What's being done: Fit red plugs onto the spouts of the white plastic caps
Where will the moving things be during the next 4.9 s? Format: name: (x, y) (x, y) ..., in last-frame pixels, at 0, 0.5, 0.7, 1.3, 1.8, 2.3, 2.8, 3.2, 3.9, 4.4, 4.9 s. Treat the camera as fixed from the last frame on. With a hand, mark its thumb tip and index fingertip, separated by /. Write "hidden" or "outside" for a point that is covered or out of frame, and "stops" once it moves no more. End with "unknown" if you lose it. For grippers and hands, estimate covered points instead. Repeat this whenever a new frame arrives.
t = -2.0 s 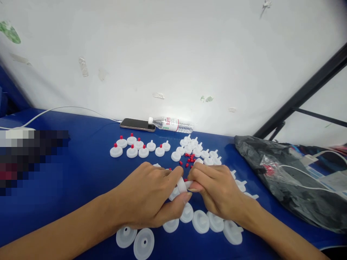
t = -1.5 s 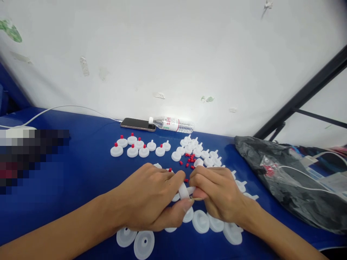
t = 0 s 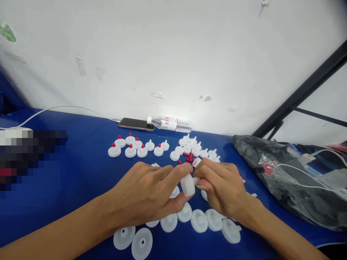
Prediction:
white plastic spout cap: (188, 185) (185, 195) (184, 190) (184, 187) (191, 200) (180, 179) (178, 175) (175, 173) stops
left hand: (188, 189)/(189, 171) (188, 205)/(174, 203) (188, 202)/(171, 204) (187, 192)/(177, 184) (203, 215)/(180, 232) (185, 186)/(172, 189) (183, 172)/(165, 196) (181, 174)/(162, 192) (178, 168)/(161, 191) stops
right hand: (199, 184)/(198, 185) (199, 201)/(197, 195) (199, 191)/(197, 193) (192, 182)/(198, 195) (213, 222)/(201, 203) (193, 176)/(191, 180) (191, 185)/(185, 175) (192, 177)/(188, 176) (190, 178)/(184, 170) (191, 182)/(185, 175) (192, 179)/(187, 177)

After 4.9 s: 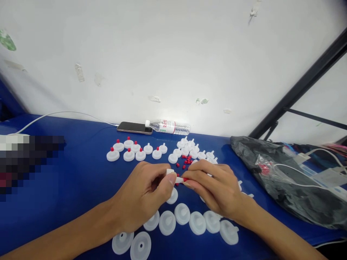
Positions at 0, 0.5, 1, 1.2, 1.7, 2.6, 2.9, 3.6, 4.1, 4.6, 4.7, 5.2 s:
white plastic spout cap: (171, 175) (170, 172) (170, 176) (170, 175) (171, 181) (171, 180) (172, 183) (175, 186) (175, 181) (168, 183) (168, 184) (172, 184)
left hand: (176, 171)/(159, 193) (173, 168)/(159, 192) (176, 174)/(157, 192) (178, 176)/(159, 191) (175, 185)/(164, 191) (174, 185)/(166, 191) (174, 188)/(165, 195) (177, 190)/(170, 189) (178, 187)/(171, 184) (177, 181)/(163, 191) (178, 182)/(160, 193) (179, 186)/(174, 181)
right hand: (188, 181)/(183, 179) (190, 178)/(189, 177) (183, 182)/(179, 180) (184, 182)/(181, 177) (182, 183)/(180, 175) (187, 179)/(177, 176) (183, 185)/(175, 177) (184, 179)/(178, 178) (186, 178)/(180, 174) (180, 184)/(181, 186) (180, 185)/(182, 189) (183, 183)/(178, 181)

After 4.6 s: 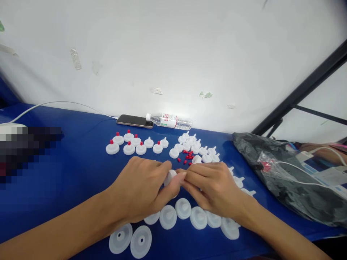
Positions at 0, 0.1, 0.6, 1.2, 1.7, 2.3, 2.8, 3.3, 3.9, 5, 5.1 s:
white plastic spout cap: (170, 178) (170, 179) (174, 179) (173, 181) (174, 184) (174, 184) (174, 180) (172, 180) (173, 179) hidden hidden
left hand: (179, 176)/(165, 186) (180, 177)/(161, 188) (181, 181)/(176, 176) (180, 182)/(170, 183) (178, 184)/(169, 189) (178, 184)/(168, 189) (179, 182)/(172, 178) (182, 178)/(171, 180) (185, 179)/(165, 183) (178, 178)/(167, 187) (178, 178)/(167, 187)
right hand: (183, 180)/(183, 181) (183, 181)/(184, 184) (186, 178)/(180, 177) (184, 181)/(179, 179) (183, 183)/(181, 184) (184, 184)/(181, 184) (186, 179)/(181, 179) (183, 182)/(188, 188) (183, 181)/(187, 186) (179, 187)/(187, 192) (179, 188)/(187, 191)

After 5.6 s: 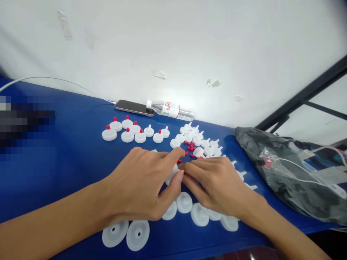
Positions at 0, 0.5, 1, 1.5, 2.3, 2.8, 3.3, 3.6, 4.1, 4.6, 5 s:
white plastic spout cap: (173, 174) (172, 166) (180, 162) (181, 161) (173, 164) (173, 165) (173, 165) (173, 165) (173, 167) (173, 165) (177, 156)
small red plug: hidden hidden hidden hidden (186, 170) (185, 173) (186, 173) (185, 173) (184, 176) (185, 174) (190, 164)
left hand: (180, 173)/(182, 161) (186, 162)/(184, 164) (185, 168)/(180, 164) (184, 168)/(183, 158) (179, 165)/(161, 175) (176, 168)/(161, 177) (177, 167)/(162, 177) (177, 167)/(163, 177) (176, 170)/(165, 175) (176, 168)/(165, 174) (181, 165)/(173, 163)
right hand: (183, 175)/(189, 181) (185, 171)/(192, 177) (189, 169)/(191, 173) (190, 168)/(193, 175) (184, 173)/(191, 180) (183, 175)/(191, 183) (183, 174)/(190, 181) (183, 175)/(191, 183) (182, 176)/(195, 186) (182, 174)/(193, 184) (188, 167)/(188, 168)

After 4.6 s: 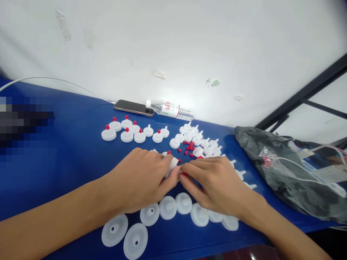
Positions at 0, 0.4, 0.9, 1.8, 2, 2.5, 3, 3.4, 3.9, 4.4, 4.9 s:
white plastic spout cap: (172, 165) (176, 156) (174, 163) (174, 167) (175, 162) (193, 141) (181, 157) (176, 144) (166, 133) (141, 146) (108, 162)
small red plug: (184, 174) (190, 164) (190, 168) hidden hidden hidden (195, 153) (194, 145) (181, 132) (148, 141) (105, 153)
left hand: (176, 168)/(164, 174) (180, 165)/(172, 163) (187, 157)/(164, 176) (190, 172)/(163, 181) (194, 167)/(164, 180) (159, 121)/(165, 138) (176, 164)/(196, 151) (172, 149)/(185, 138) (166, 137)/(178, 131) (150, 115)/(157, 116) (127, 93)/(137, 99)
right hand: (182, 174)/(193, 183) (187, 167)/(187, 168) (191, 166)/(188, 170) (194, 177)/(198, 194) (198, 173)/(195, 182) (208, 149)/(207, 159) (201, 159)/(206, 175) (210, 147)/(216, 165) (221, 137)/(215, 156) (219, 137)/(216, 158) (205, 141)/(211, 157)

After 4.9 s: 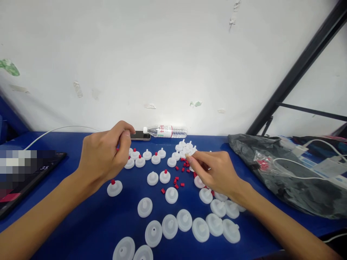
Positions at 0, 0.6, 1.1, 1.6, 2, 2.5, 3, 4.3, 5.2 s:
white plastic spout cap: (153, 178) (153, 178) (153, 178) (153, 178) (153, 178) (153, 178) (153, 178) (157, 169) (166, 173)
small red plug: (183, 185) (183, 185) (183, 185) (183, 185) (183, 185) (180, 183) (179, 176) (180, 180) (172, 181)
left hand: (125, 134)/(134, 135) (136, 145)/(141, 146) (140, 149)/(144, 151) (141, 149)/(145, 152) (141, 150)/(145, 153) (141, 145)/(146, 142) (157, 172)/(151, 169) (158, 171)/(161, 165) (166, 177)/(175, 162)
right hand: (190, 158)/(200, 171) (186, 162)/(188, 167) (189, 156)/(192, 163) (193, 153)/(201, 165) (189, 157)/(192, 164) (181, 185)/(181, 181) (181, 176)/(183, 176) (183, 178)/(184, 180) (182, 186)/(175, 185)

